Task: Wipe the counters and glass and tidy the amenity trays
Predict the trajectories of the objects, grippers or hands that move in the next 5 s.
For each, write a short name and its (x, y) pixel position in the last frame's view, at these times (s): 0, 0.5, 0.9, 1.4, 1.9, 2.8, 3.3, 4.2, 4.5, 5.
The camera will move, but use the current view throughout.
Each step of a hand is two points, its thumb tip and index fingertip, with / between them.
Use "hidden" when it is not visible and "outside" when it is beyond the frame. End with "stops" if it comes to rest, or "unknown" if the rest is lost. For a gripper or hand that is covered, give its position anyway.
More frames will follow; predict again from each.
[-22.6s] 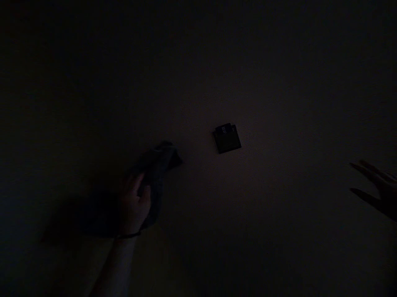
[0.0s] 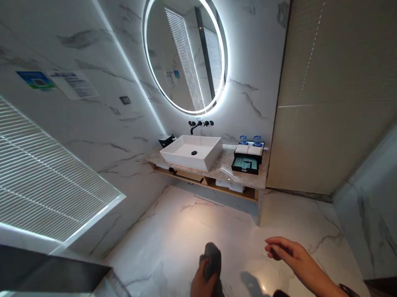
dark gray cleaning cloth: (212, 264) (258, 176) (218, 171) (225, 143) (224, 152) stops
black amenity tray with drawer: (248, 157) (248, 157) (248, 157) (248, 157) (248, 157) (248, 157) (248, 157) (246, 155) (240, 159) (241, 161)
teal amenity packets: (245, 164) (245, 164) (245, 164) (241, 162) (239, 151) (241, 144) (239, 138) (231, 119) stops
left hand: (213, 274)/(214, 261) (259, 179)/(260, 177) (215, 169)/(218, 170) (225, 143)/(226, 144) (232, 154)/(234, 156) (241, 162)/(244, 160) (237, 161)/(240, 161) (231, 152)/(235, 149) (225, 157)/(229, 151) (226, 147)/(227, 146)
right hand: (273, 246)/(265, 246) (260, 172)/(260, 178) (248, 159)/(248, 162) (245, 168)/(248, 169) (246, 166)/(247, 163) (242, 167)/(244, 164) (243, 163)/(243, 160) (257, 149)/(260, 154) (251, 153)/(255, 160) (251, 155)/(256, 161)

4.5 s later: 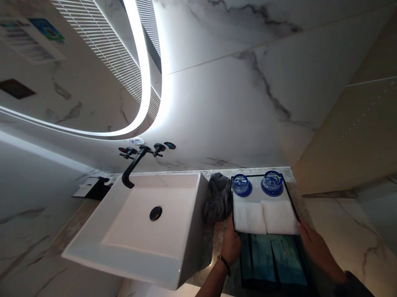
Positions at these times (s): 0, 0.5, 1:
dark gray cleaning cloth: (218, 198) (220, 190) (213, 259)
left hand: (235, 238)/(236, 212) (225, 199)/(224, 189) (217, 290)/(218, 263)
right hand: (298, 224)/(296, 218) (299, 229)/(299, 222) outside/(286, 280)

